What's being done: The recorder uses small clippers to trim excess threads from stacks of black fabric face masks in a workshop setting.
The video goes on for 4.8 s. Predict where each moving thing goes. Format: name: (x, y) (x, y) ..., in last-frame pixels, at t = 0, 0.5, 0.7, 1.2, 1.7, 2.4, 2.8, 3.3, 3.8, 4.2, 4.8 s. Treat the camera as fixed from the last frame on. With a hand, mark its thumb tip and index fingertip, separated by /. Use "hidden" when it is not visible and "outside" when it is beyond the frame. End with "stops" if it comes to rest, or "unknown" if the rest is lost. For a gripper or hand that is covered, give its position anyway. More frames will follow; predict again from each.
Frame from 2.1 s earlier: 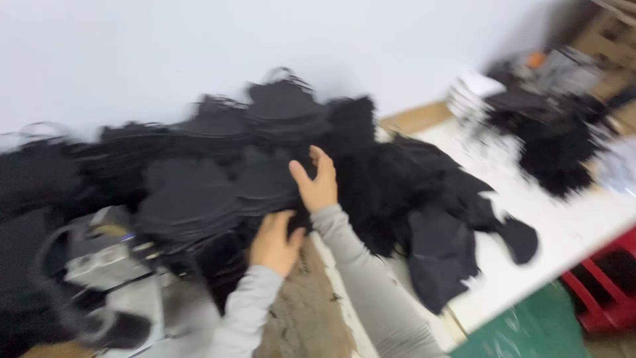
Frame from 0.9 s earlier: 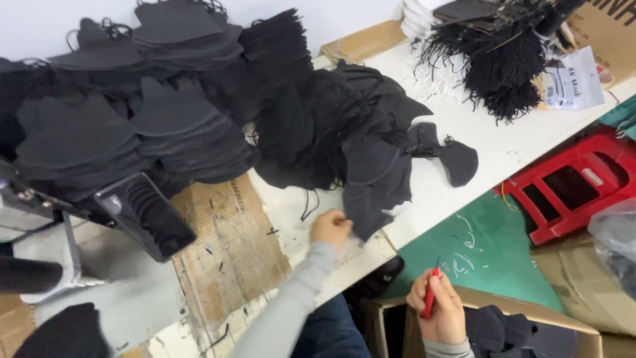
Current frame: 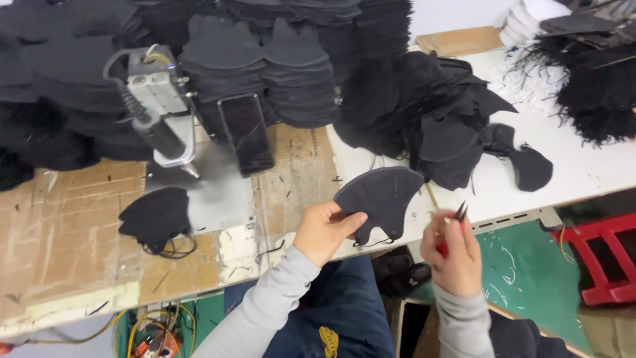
red-handled clippers: (455, 227) (370, 255) (360, 251) (352, 251) (387, 252) (368, 251) (385, 268) (321, 292) (359, 214) (371, 172) (430, 217)
black fabric mask: (380, 200) (338, 204) (324, 203) (313, 203) (306, 199) (307, 201) (317, 211) (296, 205) (288, 190) (285, 183) (283, 185)
black fabric mask: hidden hidden hidden hidden hidden hidden hidden hidden hidden (365, 148) (346, 198)
left hand: (362, 215)/(365, 211) (351, 222)/(351, 219) (346, 221)/(346, 220) (342, 224)/(339, 222) (321, 216)/(325, 197) (315, 213)/(321, 202) (322, 222)/(326, 210) (288, 237)/(285, 241) (286, 216)/(281, 218) (278, 213)/(261, 196) (339, 198)/(342, 196)
right hand: (450, 223)/(435, 217) (367, 263)/(370, 244) (358, 259)/(360, 238) (349, 259)/(353, 238) (381, 260)/(383, 235) (364, 262)/(366, 234) (381, 275)/(377, 255) (313, 288)/(305, 281) (349, 214)/(347, 209) (370, 171)/(375, 167) (419, 213)/(409, 210)

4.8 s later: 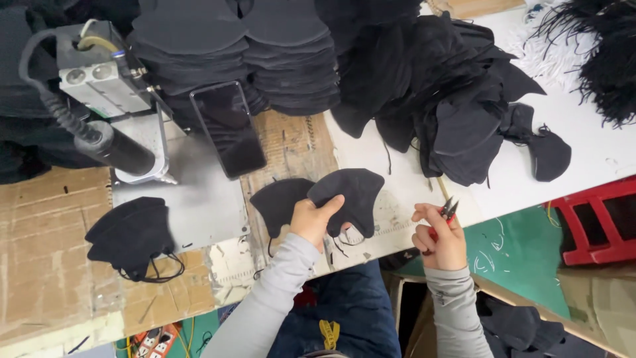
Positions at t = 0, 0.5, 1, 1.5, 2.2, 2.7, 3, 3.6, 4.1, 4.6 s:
red-handled clippers: (444, 217) (379, 263) (366, 268) (387, 271) (408, 243) (413, 174) (416, 140) (438, 200) (406, 153) (453, 201)
black fabric mask: (349, 197) (368, 204) (376, 218) (352, 215) (300, 218) (281, 220) (283, 218) (282, 214) (277, 207) (277, 207)
bunch of black masks: hidden hidden hidden hidden (378, 81) (379, 72) (402, 96) (390, 159) (387, 152) (387, 152)
black fabric mask: hidden hidden hidden hidden hidden hidden hidden (398, 170) (388, 163) (384, 196)
left hand: (341, 198)/(343, 194) (358, 210)/(355, 207) (364, 225)/(362, 225) (336, 217)/(341, 202) (299, 220)/(287, 214) (271, 233)/(241, 202) (275, 232)/(247, 203) (274, 226)/(244, 196) (276, 217)/(255, 192) (318, 193)/(334, 195)
right hand: (431, 213)/(420, 208) (372, 267)/(371, 245) (363, 277)/(367, 254) (382, 281)/(385, 253) (398, 252)/(397, 231) (379, 108)/(376, 87) (427, 141)/(411, 112) (442, 198)/(430, 174) (392, 162)/(407, 146) (425, 208)/(429, 205)

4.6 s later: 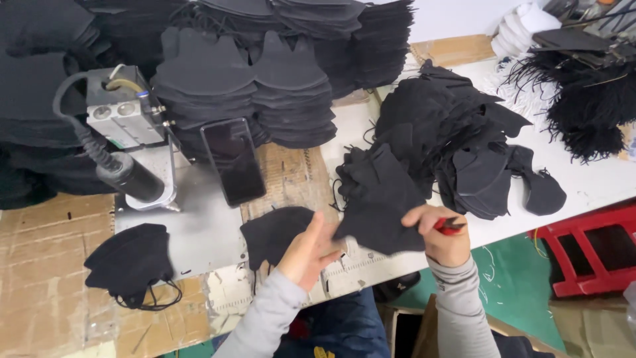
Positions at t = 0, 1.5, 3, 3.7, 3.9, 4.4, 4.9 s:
red-handled clippers: (448, 226) (472, 300) (482, 194) (446, 194) (493, 194) (446, 202) (406, 207)
black fabric mask: (383, 221) (426, 283) hidden hidden hidden hidden hidden
black fabric mask: hidden hidden (432, 199) (404, 197) (442, 184) (434, 189) (426, 193)
black fabric mask: hidden hidden (413, 191) (375, 208) (374, 198) (396, 214) (307, 226)
left hand: (320, 218)/(335, 221) (385, 281)/(386, 267) (354, 180)/(358, 175) (368, 195)/(370, 197) (351, 188)/(353, 189) (381, 207)/(382, 197) (303, 216)/(288, 195)
right hand: (422, 233)/(426, 230) (442, 295)/(457, 307) (460, 197)/(459, 195) (425, 194)/(426, 190) (472, 187)/(471, 186) (422, 205)/(419, 199) (391, 212)/(399, 209)

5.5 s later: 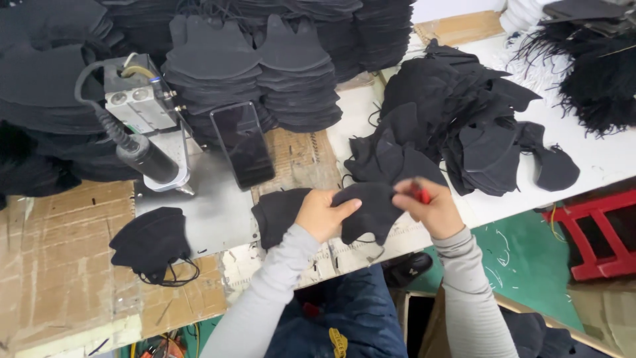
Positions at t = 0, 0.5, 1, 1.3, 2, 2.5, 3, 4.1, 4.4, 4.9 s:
red-handled clippers: (419, 193) (419, 240) (416, 284) (402, 291) (467, 285) (448, 257) (411, 296) (419, 302) (426, 286) (454, 190)
black fabric mask: (369, 209) (361, 195) (388, 224) (404, 232) (392, 255) (361, 238) (377, 249) (375, 249) (370, 230) (295, 212)
left hand: (358, 204)/(358, 200) (338, 191)/(342, 188) (363, 215)/(365, 201) (376, 223)/(380, 208) (365, 245)/(371, 242) (358, 242)/(360, 228) (370, 252)/(383, 246) (363, 242)/(377, 235) (358, 224)/(371, 216) (286, 215)/(272, 207)
right hand: (397, 201)/(398, 193) (401, 247)/(392, 242) (402, 292)/(403, 267) (393, 298)/(402, 269) (447, 280)/(449, 258) (448, 266)/(431, 256) (411, 307)/(413, 276) (414, 308)/(416, 287) (408, 292)/(401, 289) (436, 188)/(459, 175)

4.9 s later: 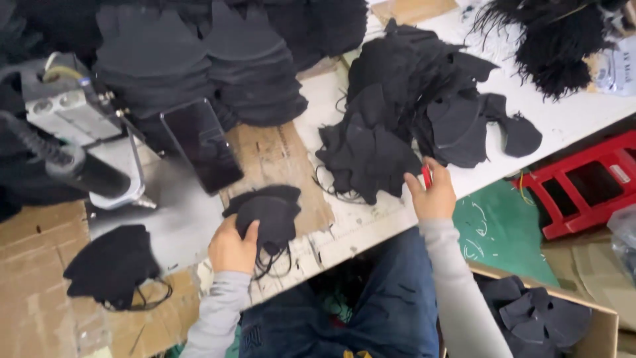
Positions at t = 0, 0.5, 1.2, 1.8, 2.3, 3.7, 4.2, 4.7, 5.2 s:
red-handled clippers: (425, 175) (443, 196) (395, 167) (410, 232) (387, 177) (380, 183) (395, 167) (416, 167) (372, 241)
black fabric mask: (265, 219) (252, 213) hidden hidden hidden hidden hidden hidden hidden
black fabric mask: (392, 164) (391, 182) (270, 220) (257, 219) hidden hidden hidden hidden hidden
black fabric mask: hidden hidden (370, 165) (360, 253) (276, 222) (252, 202) hidden hidden hidden
black fabric mask: hidden hidden hidden (370, 162) (367, 161) (280, 225) (267, 219) (253, 215) (253, 215)
black fabric mask: hidden hidden hidden hidden hidden hidden (372, 166) (373, 205) (365, 190)
left hand: (256, 223)/(240, 217) (318, 227)/(295, 187) (263, 225)/(235, 195) (336, 245)/(325, 214) (265, 225)/(239, 195) (273, 222)/(264, 212) (256, 213)/(229, 184) (349, 216)/(348, 218) (339, 211)/(338, 213)
right hand: (407, 175)/(428, 159) (426, 203)/(427, 206) (376, 173)/(395, 162) (396, 232)/(399, 228) (371, 185)/(384, 178) (360, 184)/(371, 179) (379, 171)/(384, 172) (398, 178)/(395, 168) (370, 250)/(370, 227)

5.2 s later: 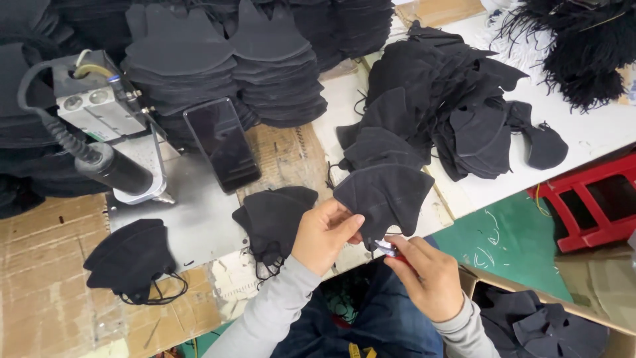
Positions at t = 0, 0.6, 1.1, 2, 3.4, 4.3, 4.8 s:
red-handled clippers: (393, 252) (385, 260) (407, 266) (415, 215) outside (453, 230) (513, 280)
black fabric mask: (385, 198) (384, 206) (367, 214) (293, 217) (307, 206) stops
black fabric mask: hidden hidden hidden hidden (392, 173) (392, 174) (471, 266)
left hand: (360, 218)/(358, 220) (361, 225)/(360, 226) (358, 226)/(365, 211) (283, 227)/(271, 221) (368, 182)/(365, 156) (370, 173)/(373, 165) (395, 221)/(396, 215)
right hand: (390, 261)/(391, 238) (383, 269)/(388, 245) (404, 275)/(404, 250) (402, 216)/(420, 205) (571, 349)/(579, 347) (436, 234)/(428, 237) (489, 276)/(495, 278)

